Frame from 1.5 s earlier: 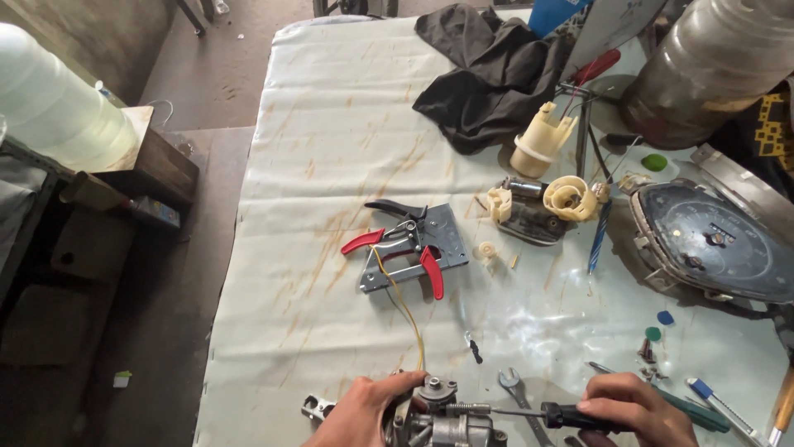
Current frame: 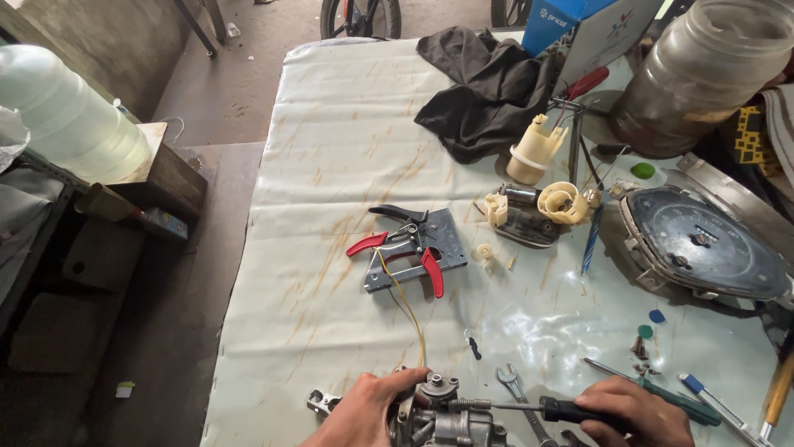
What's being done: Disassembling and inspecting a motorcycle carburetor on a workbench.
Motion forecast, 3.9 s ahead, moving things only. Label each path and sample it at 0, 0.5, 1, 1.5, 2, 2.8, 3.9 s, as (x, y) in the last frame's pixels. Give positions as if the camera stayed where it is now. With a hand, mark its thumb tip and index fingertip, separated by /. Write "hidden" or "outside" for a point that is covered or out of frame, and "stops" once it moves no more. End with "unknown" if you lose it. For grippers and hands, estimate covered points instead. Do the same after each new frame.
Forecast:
silver metal carburetor: (445, 422) (448, 422) (449, 428) (450, 422) (450, 428) (446, 442) outside
black-handled screwdriver: (558, 410) (557, 414) (560, 418) (557, 408) (558, 409) (560, 420) outside
left hand: (412, 435)/(426, 373) (408, 440)/(424, 372) outside/(426, 373) outside/(427, 362) outside/(425, 364) outside/(423, 374) unknown
right hand: (582, 418)/(585, 397) (573, 431)/(575, 398) (575, 436)/(581, 408) (577, 419)/(571, 396) (562, 426)/(562, 393) (565, 443)/(559, 409) outside

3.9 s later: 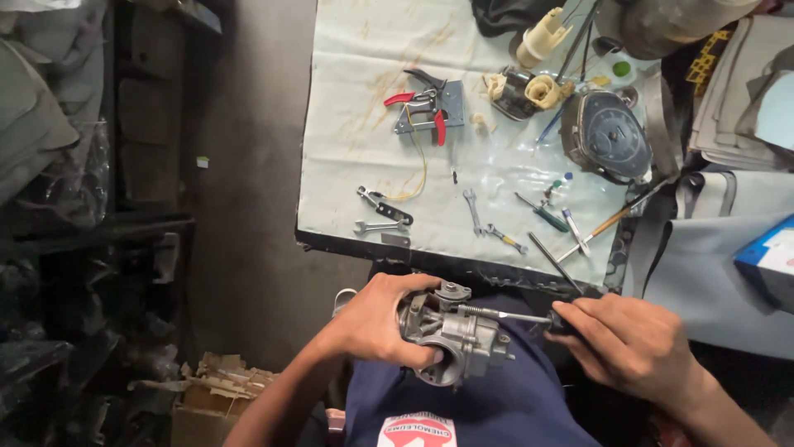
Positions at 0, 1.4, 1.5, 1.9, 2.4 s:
silver metal carburetor: (452, 335) (580, 387) (598, 396) (601, 403) (560, 398)
black-handled screwdriver: (558, 323) (695, 393) (724, 399) (716, 395) (656, 386)
left hand: (430, 359)/(444, 293) (571, 424)/(561, 327) (582, 427)/(570, 328) (591, 443)/(572, 339) (547, 436)/(537, 338)
right hand: (560, 334)/(561, 306) (681, 421)/(696, 383) (706, 420)/(727, 382) (701, 418)/(711, 376) (647, 405)/(652, 369)

